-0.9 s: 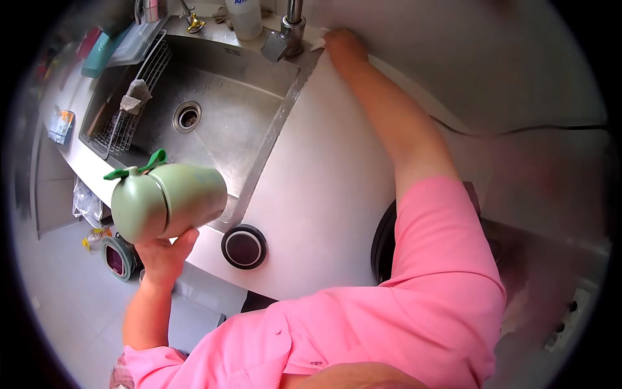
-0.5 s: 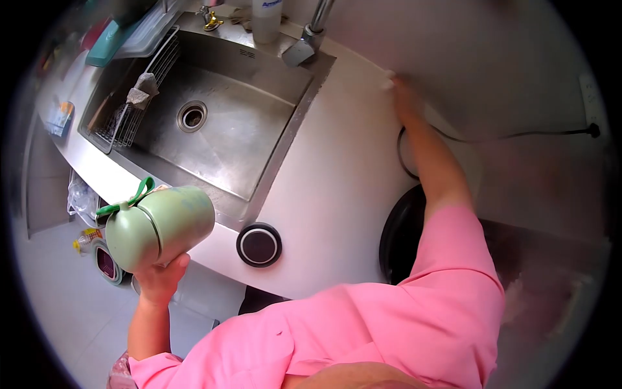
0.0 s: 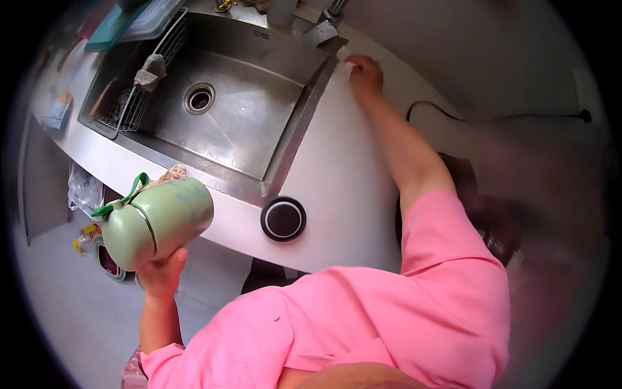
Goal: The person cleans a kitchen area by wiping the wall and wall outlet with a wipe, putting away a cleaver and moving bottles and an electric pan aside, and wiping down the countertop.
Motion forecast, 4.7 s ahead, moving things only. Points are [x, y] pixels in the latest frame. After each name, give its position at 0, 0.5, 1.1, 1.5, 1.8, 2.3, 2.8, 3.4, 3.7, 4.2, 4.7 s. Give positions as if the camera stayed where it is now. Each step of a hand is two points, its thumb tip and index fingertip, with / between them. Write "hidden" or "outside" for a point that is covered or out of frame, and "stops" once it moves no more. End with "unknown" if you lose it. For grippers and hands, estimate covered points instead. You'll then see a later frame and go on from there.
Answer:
green water bottle: [157, 222] [158, 230] [223, 175] hidden hidden hidden [374, 68] [362, 54] [372, 63] stops
white wipe: [345, 64] [370, 80] [390, 94] [366, 113] [332, 162] [315, 77] [337, 186] [375, 264] [419, 269] hidden hidden
black electric pan: [437, 194] [437, 194] [437, 194] [437, 194] [437, 194] [437, 194] [437, 194] [437, 194] [437, 194] [450, 222] [424, 164]
left hand: [182, 251]/[137, 219] [178, 259]/[136, 228] [240, 212]/[210, 166] [370, 103]/[360, 76] [395, 82]/[383, 50] [412, 60]/[403, 18] [370, 74]/[365, 41] [371, 90]/[349, 52] [413, 249]/[392, 239] [396, 217]/[397, 208] [377, 193]/[371, 173]
right hand: [357, 70]/[348, 64] [374, 81]/[371, 72] [396, 91]/[387, 85] [366, 111]/[361, 108] [347, 152]/[336, 147] [325, 79]/[319, 75] [345, 184]/[336, 175] [381, 273]/[381, 265] [419, 271]/[422, 264] [404, 265]/[424, 256] [441, 184]/[449, 177]

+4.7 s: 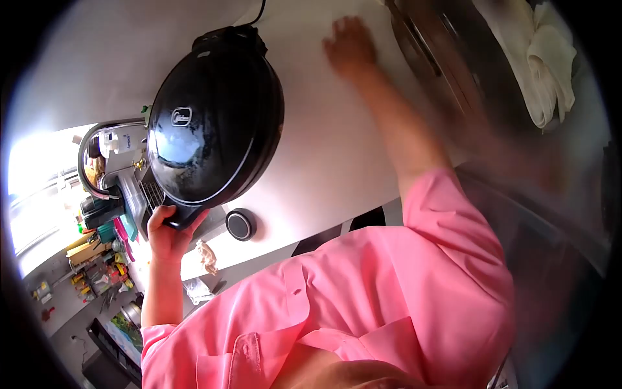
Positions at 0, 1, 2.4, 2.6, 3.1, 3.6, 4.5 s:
white wipe: hidden hidden hidden hidden [431, 142] [488, 163] [305, 199]
black electric pan: [214, 122] [170, 119] [297, 34] [304, 28] [306, 15] stops
left hand: [172, 209]/[184, 189] [130, 214]/[142, 190] [255, 83]/[271, 73] [265, 74]/[278, 66] [244, 56]/[273, 69] [265, 154]/[288, 149] [230, 256]/[204, 223]
right hand: [327, 53]/[331, 35] [298, 48]/[303, 40] [386, 106]/[410, 88] [382, 89]/[408, 74] [421, 148]/[447, 137] [458, 159]/[474, 154] [314, 220]/[302, 194]

